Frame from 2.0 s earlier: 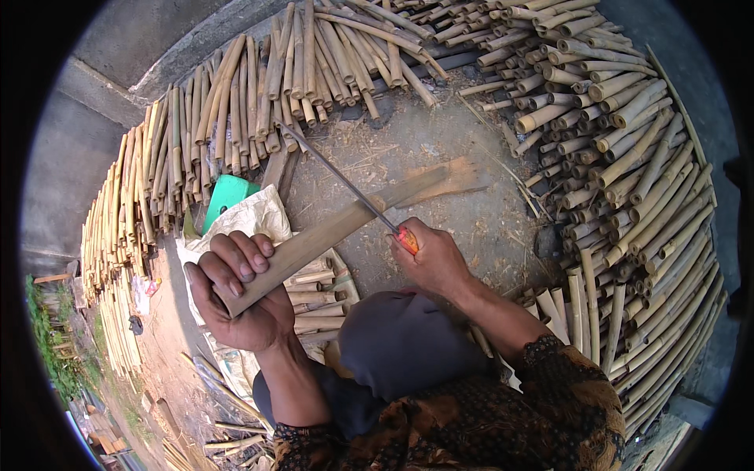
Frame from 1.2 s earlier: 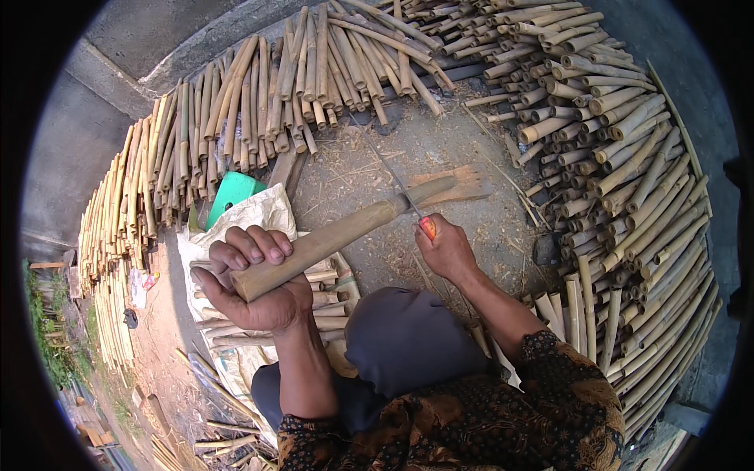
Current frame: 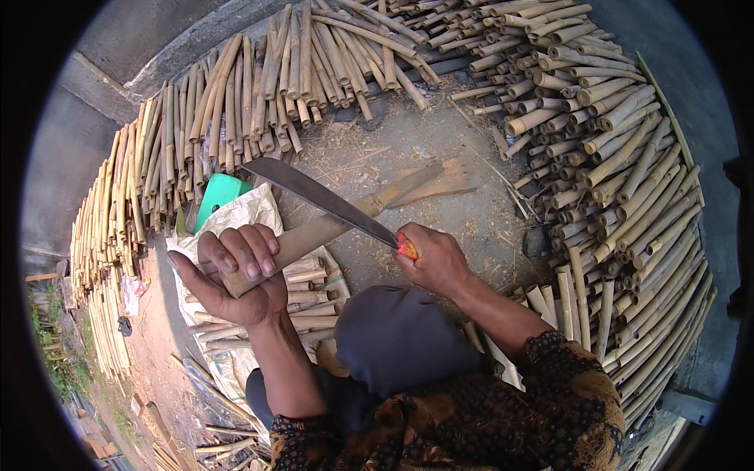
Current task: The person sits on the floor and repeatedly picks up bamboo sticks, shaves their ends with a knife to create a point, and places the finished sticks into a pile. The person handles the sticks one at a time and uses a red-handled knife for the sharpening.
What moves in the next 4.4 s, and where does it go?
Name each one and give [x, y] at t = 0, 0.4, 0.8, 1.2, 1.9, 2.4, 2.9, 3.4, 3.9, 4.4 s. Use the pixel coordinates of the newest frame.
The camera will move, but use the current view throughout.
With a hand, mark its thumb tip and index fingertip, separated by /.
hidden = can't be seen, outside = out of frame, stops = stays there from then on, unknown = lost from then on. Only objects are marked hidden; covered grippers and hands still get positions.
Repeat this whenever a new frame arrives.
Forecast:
red-handled knife: [342, 208] [384, 188] [361, 210] [384, 197] [345, 197] [441, 185] [444, 203] stops
tan bamboo stick: [333, 224] [328, 223] [324, 217] [324, 218] [332, 224] [306, 222] [252, 286] [259, 295] stops
slim greenish bamboo stick: hidden hidden hidden hidden hidden hidden hidden hidden [619, 125] [634, 105]
left hand: [168, 263]/[225, 273] [151, 259]/[210, 268] [145, 251]/[201, 253] [154, 247]/[199, 248] [167, 264]/[226, 278] [148, 281]/[187, 242] [149, 377]/[158, 349] [330, 298]/[337, 306] [289, 303]/[304, 307] [297, 310]/[308, 313]
right hand: [397, 249]/[405, 238] [414, 233]/[421, 227] [418, 246]/[424, 240] [417, 247]/[424, 240] [392, 241]/[400, 234] [441, 217]/[458, 186] [343, 281]/[342, 265] [348, 268]/[346, 252] [510, 164]/[521, 159] [590, 130]/[620, 127]

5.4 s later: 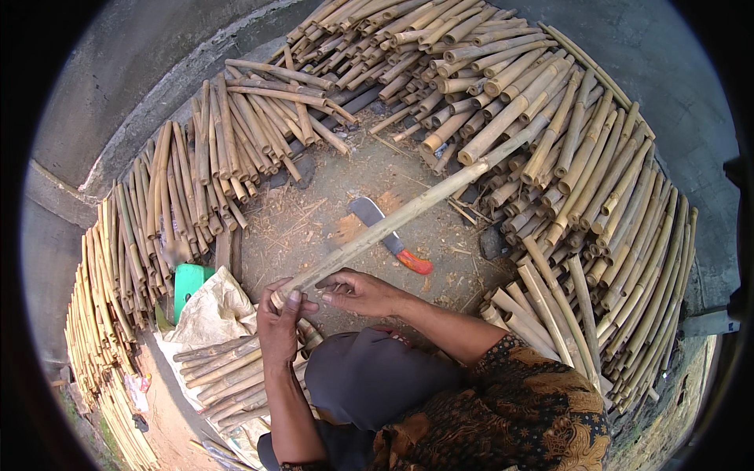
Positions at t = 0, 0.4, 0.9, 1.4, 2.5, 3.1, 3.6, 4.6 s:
red-handled knife: [389, 238] [388, 237] [379, 223] [341, 228] [349, 193] [340, 222] [341, 218] [323, 219]
slim greenish bamboo stick: [415, 206] [265, 299] [225, 294] [239, 274] [233, 255] [234, 260] [232, 257] [238, 254]
left hand: [297, 290]/[291, 282] [162, 346]/[164, 338] [108, 363]/[119, 328] [133, 317]/[162, 312] [149, 258]/[180, 269] [132, 299]/[167, 308] [129, 295]/[171, 305] [138, 270]/[175, 288]
right hand: [328, 299]/[323, 289] [409, 277]/[417, 254] [391, 260]/[396, 255] [359, 261]/[368, 257] [364, 241]/[371, 240] [356, 251]/[369, 254] [356, 250]/[367, 250] [352, 254]/[358, 251]

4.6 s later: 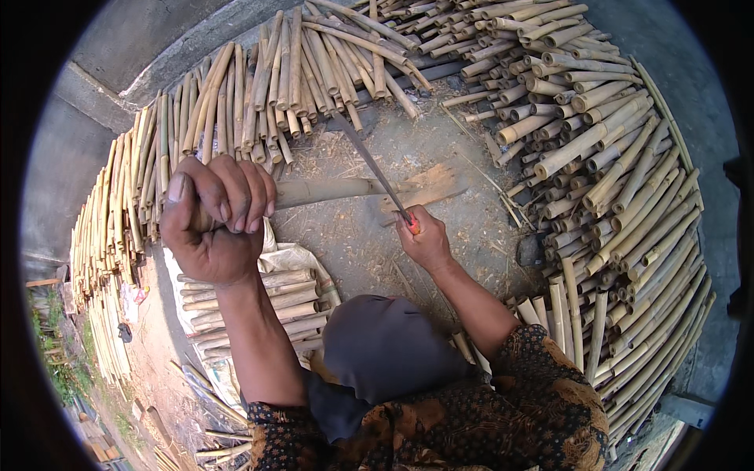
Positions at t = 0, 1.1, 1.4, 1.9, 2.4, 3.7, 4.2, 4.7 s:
red-handled knife: [379, 177] [413, 184] [401, 198] [425, 202] [380, 196] [372, 203] [391, 195] [370, 207]
slim greenish bamboo stick: [310, 192] [320, 185] [320, 187] [286, 212] [297, 224] [302, 243] [288, 253] [290, 254]
left hand: [171, 183]/[213, 214] [191, 175]/[230, 208] [183, 182]/[219, 212] [130, 240]/[169, 233] [135, 283]/[168, 258] [137, 276]/[176, 296] [133, 302]/[166, 296] [139, 292]/[173, 306]
right hand: [399, 220]/[405, 219] [417, 222]/[424, 226] [413, 236]/[419, 241] [424, 236]/[430, 239] [404, 226]/[410, 225] [406, 234]/[411, 231] stops

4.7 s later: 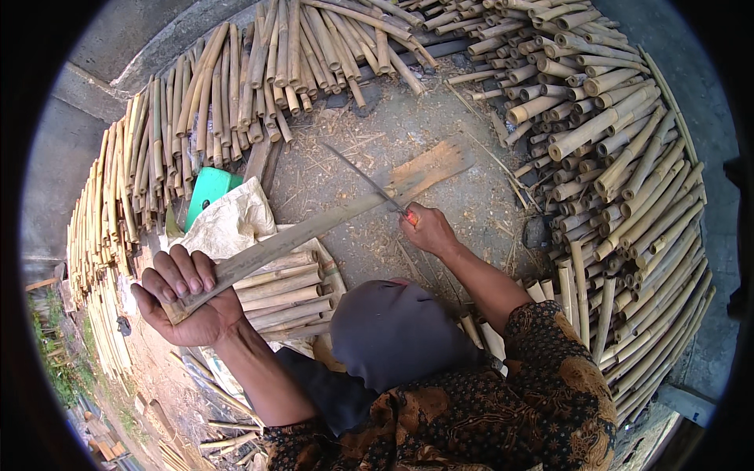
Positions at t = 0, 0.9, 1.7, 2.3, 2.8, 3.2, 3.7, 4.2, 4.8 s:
red-handled knife: [375, 186] [424, 185] [424, 185] [424, 185] [424, 185] [424, 185] [424, 185] [424, 185] [408, 185]
slim greenish bamboo stick: [295, 237] [245, 275] [251, 283] [251, 283] [251, 283] [251, 283] hidden hidden hidden
thick pale bamboo stick: [593, 126] [593, 126] [593, 126] [619, 116] [650, 118] [627, 125] [494, 155] [310, 233] [291, 216]
left hand: [129, 289]/[167, 301] [113, 308]/[129, 313] [190, 359]/[200, 340] [209, 313]/[224, 303] [213, 308]/[228, 302] [231, 286]/[244, 285] [323, 193]/[323, 180] [151, 270]/[156, 256] [129, 277]/[131, 260]
right hand: [407, 213]/[413, 212] [409, 209]/[413, 191] [330, 236]/[328, 216] [566, 131]/[589, 138] [606, 134]/[607, 137] [581, 129]/[574, 129] [382, 208]/[376, 207] [438, 235]/[449, 214] [416, 230]/[423, 226]

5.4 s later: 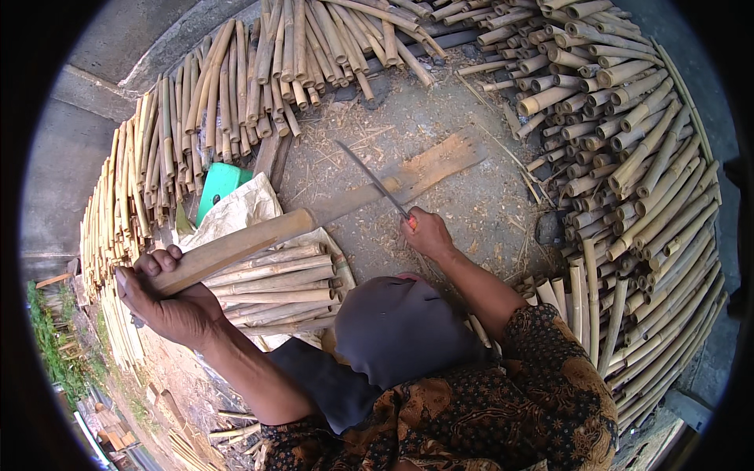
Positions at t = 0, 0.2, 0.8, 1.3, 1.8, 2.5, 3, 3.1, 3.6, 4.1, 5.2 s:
red-handled knife: [379, 186] [396, 179] [413, 173] [409, 183] [414, 178] [369, 156] [334, 191] [343, 189] [350, 187] [360, 180] [372, 191]
thick pale bamboo stick: [297, 221] [301, 231] [305, 238] [312, 239] [303, 225] [298, 225] [316, 234] [316, 237] [323, 238] [323, 241] [333, 240]
left hand: [115, 283]/[134, 269] [117, 333]/[141, 299] [133, 328]/[167, 341] [130, 324]/[170, 342] [121, 326]/[156, 316] [160, 285]/[196, 289] [154, 333]/[199, 306] [159, 323]/[199, 296] [165, 303]/[212, 303] [158, 306]/[214, 315] [146, 304]/[215, 332]
right hand: [411, 217]/[418, 218] [414, 219]/[422, 218] [425, 212]/[431, 212] [430, 218]/[435, 220] [426, 219]/[433, 218] [384, 216]/[396, 217] [383, 235]/[394, 229] [387, 233]/[398, 227] [394, 231]/[405, 228] [393, 240]/[404, 235] [405, 237]/[417, 234]

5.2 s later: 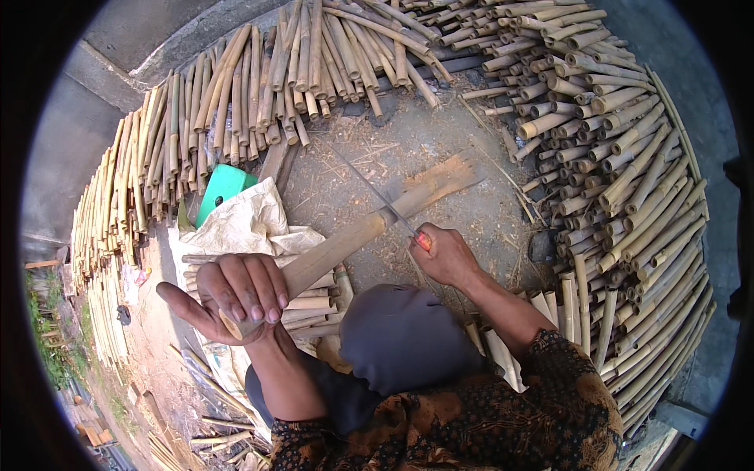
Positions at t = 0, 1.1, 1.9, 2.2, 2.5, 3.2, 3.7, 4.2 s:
red-handled knife: [383, 200] [450, 205] stops
thick pale bamboo stick: [348, 241] [239, 289] [263, 277] stops
brownish bamboo stick: hidden hidden hidden [630, 118] [635, 111] [571, 153] [378, 207] [319, 213]
left hand: [157, 285]/[234, 317] [154, 383]/[159, 355] [240, 314]/[253, 317] [280, 326]/[289, 333] [273, 328]/[276, 336] [319, 243]/[322, 237] [220, 253]/[226, 247] [151, 247]/[167, 233]
right hand: [412, 246]/[421, 244] [339, 282]/[336, 266] [442, 186]/[451, 169] [568, 147]/[581, 143] [602, 125]/[614, 120] [511, 165]/[500, 167] [430, 230]/[448, 215] [452, 240]/[460, 240]

